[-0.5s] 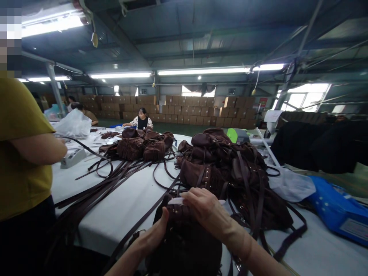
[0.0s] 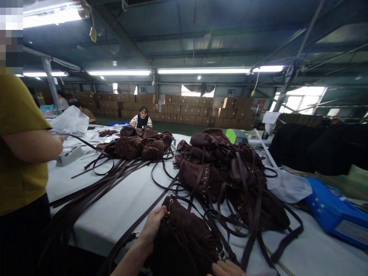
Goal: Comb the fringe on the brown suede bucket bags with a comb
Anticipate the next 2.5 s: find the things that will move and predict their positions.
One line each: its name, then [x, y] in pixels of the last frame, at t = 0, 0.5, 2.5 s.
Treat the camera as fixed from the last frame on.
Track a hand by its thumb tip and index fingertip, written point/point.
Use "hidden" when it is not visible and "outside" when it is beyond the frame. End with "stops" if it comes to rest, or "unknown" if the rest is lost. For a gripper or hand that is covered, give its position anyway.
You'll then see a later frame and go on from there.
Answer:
brown suede fringed bucket bag: [183, 242] [173, 218] [180, 226]
left hand: [170, 206]/[173, 212] [174, 210]/[173, 204] [167, 210]/[167, 210]

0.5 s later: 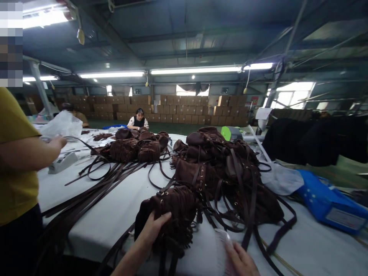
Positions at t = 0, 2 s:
brown suede fringed bucket bag: [170, 217] [176, 225]
left hand: [170, 209]/[169, 203] [162, 209]/[163, 209]

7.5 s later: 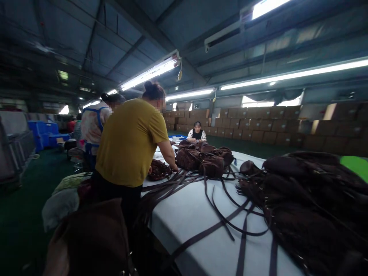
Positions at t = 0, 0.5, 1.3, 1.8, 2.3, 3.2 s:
translucent white comb: hidden hidden outside [234, 262] outside outside
brown suede fringed bucket bag: hidden hidden outside [241, 269] [248, 250] [256, 241]

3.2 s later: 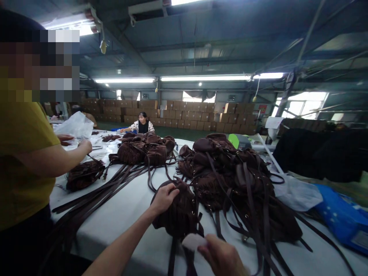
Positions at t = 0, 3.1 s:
translucent white comb: [194, 242] [195, 251]
brown suede fringed bucket bag: [177, 209] [162, 254]
left hand: [177, 190]/[175, 194] [178, 248]/[182, 233]
right hand: [196, 245]/[200, 248] [199, 253]/[195, 258]

